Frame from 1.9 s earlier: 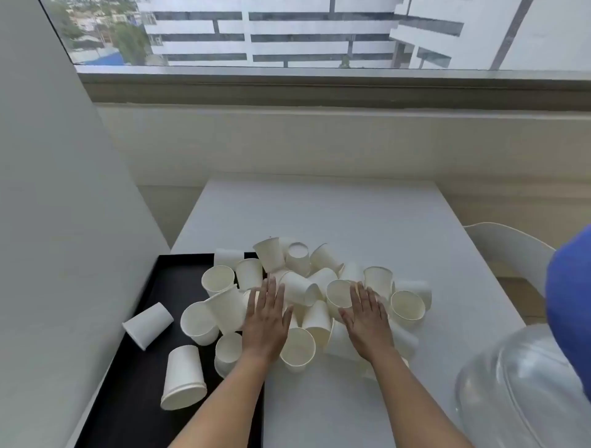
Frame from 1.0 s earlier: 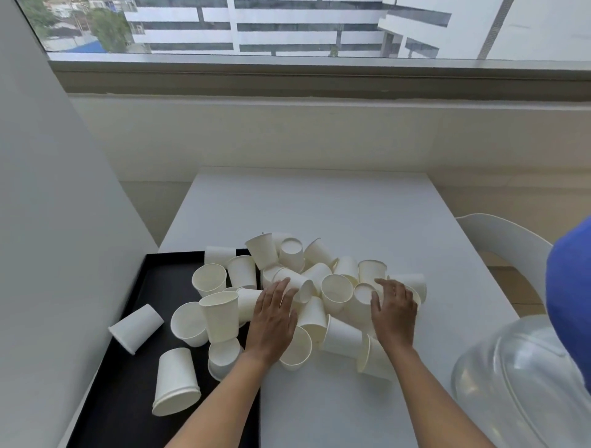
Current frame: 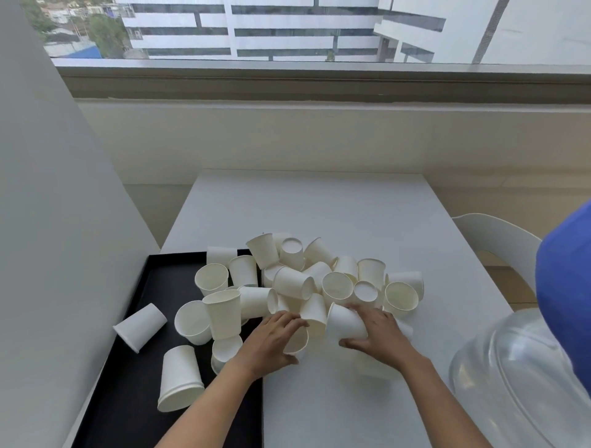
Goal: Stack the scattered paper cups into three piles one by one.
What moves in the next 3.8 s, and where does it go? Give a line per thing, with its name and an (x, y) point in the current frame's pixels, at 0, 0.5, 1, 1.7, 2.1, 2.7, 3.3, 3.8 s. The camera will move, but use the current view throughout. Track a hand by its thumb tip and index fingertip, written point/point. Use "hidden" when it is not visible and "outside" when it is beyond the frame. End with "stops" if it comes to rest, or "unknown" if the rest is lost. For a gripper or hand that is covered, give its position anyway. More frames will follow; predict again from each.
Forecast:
white paper cup: (295, 341) (304, 300) (321, 307) (316, 321) (321, 336) hidden hidden hidden
white paper cup: (346, 322) (335, 302) hidden hidden hidden hidden hidden hidden
white paper cup: (374, 362) (374, 362) (374, 362) (373, 354) (375, 321) (318, 339) (323, 342) (323, 342)
white paper cup: (314, 314) (314, 314) (314, 314) (314, 314) (314, 314) (314, 314) (347, 321) (372, 306)
white paper cup: (282, 307) (282, 307) (282, 307) (282, 307) (282, 307) (282, 307) (290, 310) (307, 297)
left hand: (299, 358)/(307, 319) (312, 301)/(298, 278) (328, 329)/(313, 301) (330, 340)/(315, 305) (328, 353)/(316, 317) (285, 334)/(297, 306) (299, 320)/(271, 305) (319, 308)/(287, 278)
right hand: (340, 341)/(344, 303) (335, 302)/(341, 281) (324, 305)/(334, 277) (374, 375)/(364, 326) (370, 339)/(373, 304) (307, 338)/(308, 300) (334, 328)/(352, 310) (363, 303)/(388, 284)

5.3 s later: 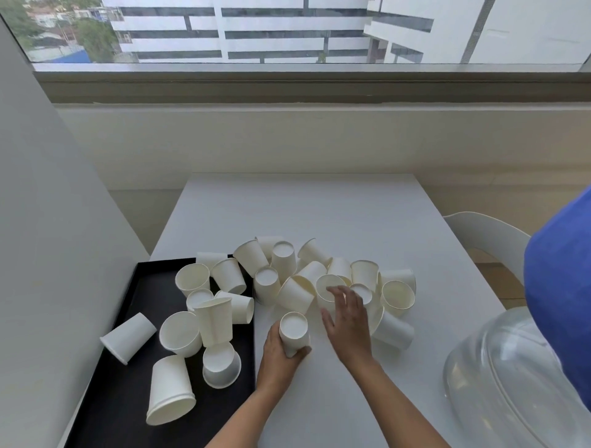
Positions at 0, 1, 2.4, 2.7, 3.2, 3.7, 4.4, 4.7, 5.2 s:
white paper cup: (329, 291) (290, 281) (290, 326) stops
white paper cup: (393, 329) (393, 329) (352, 305) (351, 317) (331, 278) (320, 276) (326, 272) (338, 276) (351, 295)
white paper cup: (397, 297) (397, 297) (372, 279) (364, 283) (367, 294) (358, 282) hidden hidden hidden
left hand: (309, 348)/(286, 320) (313, 287)/(280, 266) (331, 321)/(363, 288) (342, 343)/(354, 303) (349, 296)/(319, 269) (335, 284)/(314, 267) (340, 287)/(316, 267) (351, 291)/(326, 270) (359, 312)/(339, 283)
right hand: (324, 309)/(328, 291) (318, 289)/(308, 289) (336, 325)/(356, 285) (333, 335)/(352, 295) (352, 308)/(363, 284) (346, 294)/(378, 274) (350, 302)/(361, 266) (345, 319)/(358, 278) (407, 297)/(394, 260)

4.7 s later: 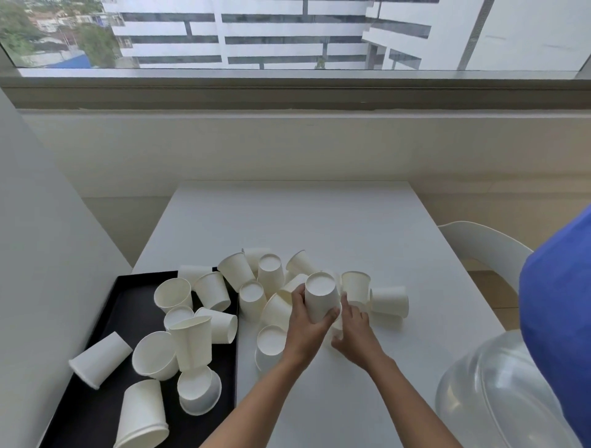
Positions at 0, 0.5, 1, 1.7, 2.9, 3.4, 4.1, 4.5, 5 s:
white paper cup: (321, 296) (335, 316) (331, 330) hidden hidden hidden hidden hidden hidden
white paper cup: (389, 301) (385, 298) (395, 298) (339, 323) (330, 328) (330, 328) hidden hidden hidden
white paper cup: (356, 286) (356, 286) (356, 286) (356, 286) (356, 287) (372, 269) (325, 323) (327, 328) (327, 328)
white paper cup: (276, 311) (276, 311) (276, 311) (276, 311) (289, 321) (336, 285) hidden hidden hidden
left hand: (338, 309)/(313, 285) (347, 330)/(327, 299) (339, 346)/(323, 312) (322, 331)/(328, 305) (282, 329)/(295, 308) (344, 301)/(335, 261) (325, 339)/(319, 312) (298, 299)/(308, 279) (311, 298)/(295, 280)
right hand: (334, 337)/(348, 292) (399, 313)/(386, 273) (387, 313)/(403, 292) (325, 334)/(339, 300) (352, 301)/(362, 277) (374, 274)/(385, 256) (325, 321)/(328, 291) (335, 290)/(333, 285) (321, 278)/(343, 281)

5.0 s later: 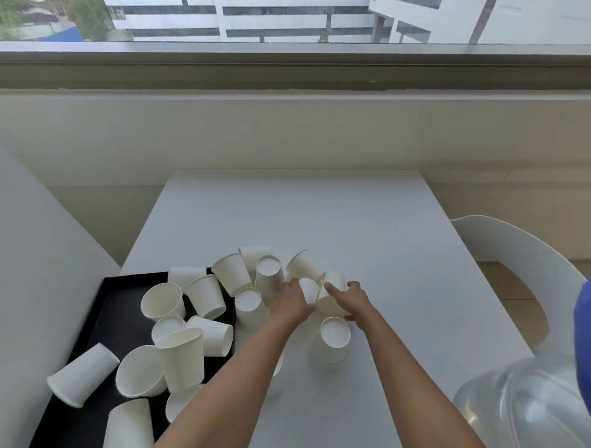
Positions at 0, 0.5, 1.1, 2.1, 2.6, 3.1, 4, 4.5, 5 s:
white paper cup: (306, 292) (309, 280) hidden hidden hidden hidden hidden hidden hidden
white paper cup: (331, 291) (356, 278) (340, 313) (350, 318) (339, 318) (335, 315) hidden hidden hidden
white paper cup: (305, 265) (305, 265) (305, 265) (305, 265) (305, 265) (305, 265) (408, 255) stops
white paper cup: (269, 274) (269, 274) (269, 274) (272, 266) (279, 261) (276, 255) (327, 279) (320, 295) (319, 300)
white paper cup: hidden hidden hidden hidden hidden (294, 269) (339, 278) stops
left hand: (314, 304)/(296, 283) (326, 292)/(297, 263) (346, 338)/(334, 310) (279, 276)/(265, 253) (286, 270)/(272, 253) (285, 255)/(267, 240) (339, 291)/(327, 253) (334, 310)/(323, 278) (331, 317)/(324, 285)
right hand: (325, 283)/(349, 283) (351, 273)/(366, 274) (323, 325)/(353, 289) (330, 339)/(356, 309) (325, 343)/(343, 307) (321, 338)/(340, 304) (396, 266)/(414, 241) (401, 267)/(414, 249) (390, 267)/(404, 249)

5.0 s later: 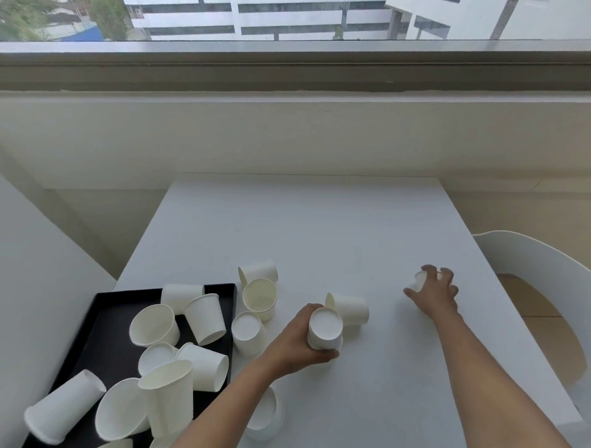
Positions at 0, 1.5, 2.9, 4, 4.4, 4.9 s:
white paper cup: (264, 413) (264, 413) (264, 413) (264, 413) (264, 413) (281, 384)
white paper cup: (424, 281) (317, 335) hidden hidden hidden hidden
white paper cup: (348, 309) (348, 309) (366, 290) (338, 324) (366, 320) (366, 320)
white paper cup: (249, 333) (250, 323) (322, 325) hidden hidden hidden
left hand: (338, 352)/(330, 314) (263, 324)/(245, 298) (341, 326)/(325, 291) (280, 340)/(289, 312) (261, 301)/(277, 277) (250, 301)/(272, 273)
right hand: (405, 291)/(421, 270) (339, 298)/(334, 282) (356, 297)/(385, 280) (328, 330)/(349, 285) (268, 378)/(287, 327) (264, 409)/(279, 361)

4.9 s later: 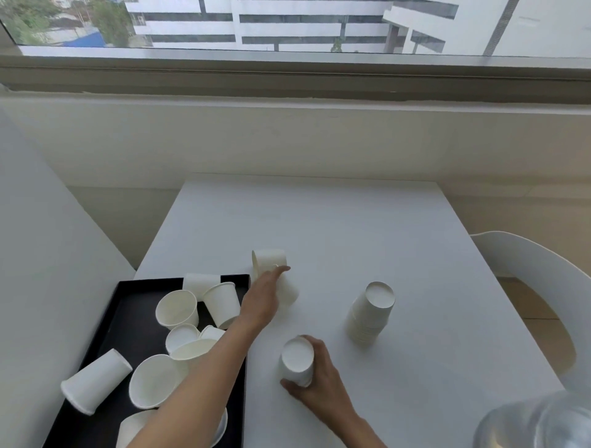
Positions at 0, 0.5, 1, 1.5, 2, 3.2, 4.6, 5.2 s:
white paper cup: (297, 361) (313, 324) (326, 296) stops
white paper cup: (283, 288) (277, 272) (280, 319) (279, 321) (283, 317) hidden hidden hidden
white paper cup: (269, 260) (269, 260) (269, 260) (269, 260) (266, 273) (293, 309) hidden hidden
white paper cup: (222, 304) (222, 304) (222, 304) (222, 304) (222, 304) (243, 291) hidden hidden
large white paper cup: (192, 354) (192, 354) (192, 354) (192, 354) (192, 354) (192, 354) (294, 305) (296, 324)
left hand: (266, 288)/(286, 263) (297, 292)/(276, 271) (300, 333)/(282, 316) (290, 339)/(278, 309) (270, 339)/(275, 306) (255, 303)/(229, 278) (287, 326)/(291, 301) (199, 301)/(192, 278)
right hand: (281, 385)/(295, 341) (298, 339)/(323, 306) (327, 325)/(343, 314) (282, 280)/(288, 267) (257, 274)/(272, 262) (266, 341)/(269, 313) (291, 297)/(297, 267) (219, 372)/(226, 333)

